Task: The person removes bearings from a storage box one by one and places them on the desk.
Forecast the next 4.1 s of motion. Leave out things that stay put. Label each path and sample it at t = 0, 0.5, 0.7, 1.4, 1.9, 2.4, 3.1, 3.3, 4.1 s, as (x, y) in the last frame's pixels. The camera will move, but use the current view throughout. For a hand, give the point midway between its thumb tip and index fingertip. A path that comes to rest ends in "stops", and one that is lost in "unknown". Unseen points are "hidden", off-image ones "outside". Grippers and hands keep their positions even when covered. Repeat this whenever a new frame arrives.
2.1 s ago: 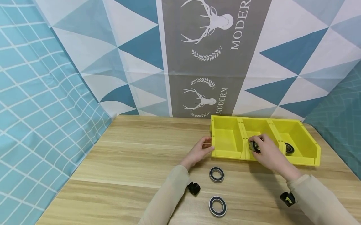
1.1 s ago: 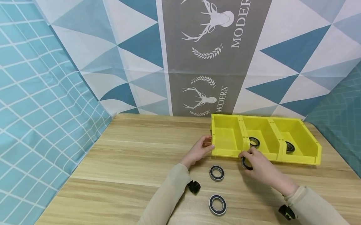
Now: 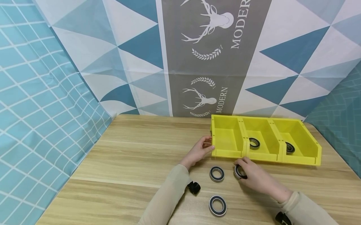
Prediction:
right hand: (235, 174) (233, 175) (233, 176) (233, 177) (233, 177) (233, 177) (234, 177) (234, 177) (249, 155)

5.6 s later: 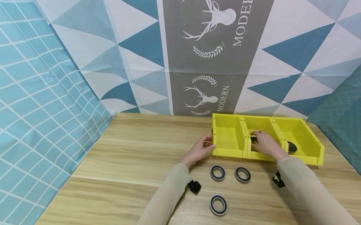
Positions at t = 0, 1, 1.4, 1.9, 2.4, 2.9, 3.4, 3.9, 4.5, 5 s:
black and silver ring bearing: (254, 140) (254, 140) (254, 140) (255, 141) (256, 141) (258, 140) (262, 141) (261, 146) (259, 157) (256, 164)
right hand: (250, 140) (249, 140) (249, 141) (250, 141) (250, 144) (252, 142) (256, 143) (255, 148) (251, 161) (248, 167)

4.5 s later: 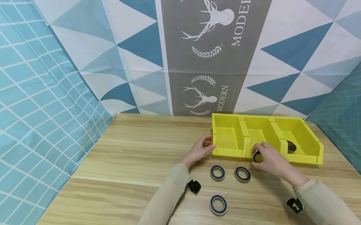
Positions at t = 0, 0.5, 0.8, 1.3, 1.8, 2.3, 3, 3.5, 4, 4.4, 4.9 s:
black and silver ring bearing: (258, 157) (255, 163) (253, 168) (249, 176) (247, 184) (245, 193) (244, 201) (244, 203) (244, 203) (245, 203) (248, 203)
right hand: (250, 160) (248, 167) (245, 172) (241, 181) (238, 187) (237, 198) (235, 208) (236, 209) (236, 210) (236, 210) (237, 195)

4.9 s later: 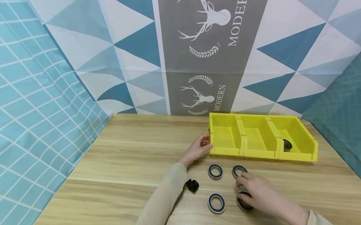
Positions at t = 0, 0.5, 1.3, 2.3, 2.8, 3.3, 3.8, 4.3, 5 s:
right hand: (235, 193) (255, 164) (287, 139) (286, 141) (281, 143) (279, 143) (282, 142) (283, 142) (286, 140)

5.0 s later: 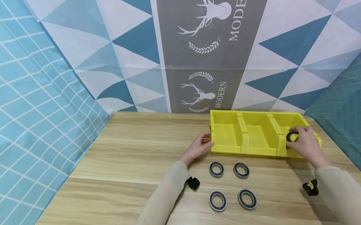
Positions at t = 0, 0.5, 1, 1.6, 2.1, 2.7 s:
black and silver ring bearing: (293, 137) (296, 139) (293, 146) (282, 161) (275, 169) (272, 172)
right hand: (288, 137) (290, 139) (287, 146) (275, 163) (267, 173) (264, 174)

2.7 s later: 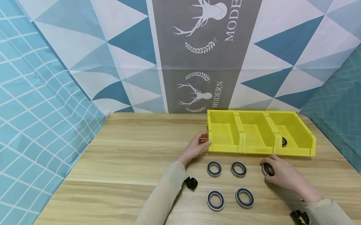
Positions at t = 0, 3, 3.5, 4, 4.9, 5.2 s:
black and silver ring bearing: (284, 142) hidden hidden (283, 137) (292, 133) (291, 138)

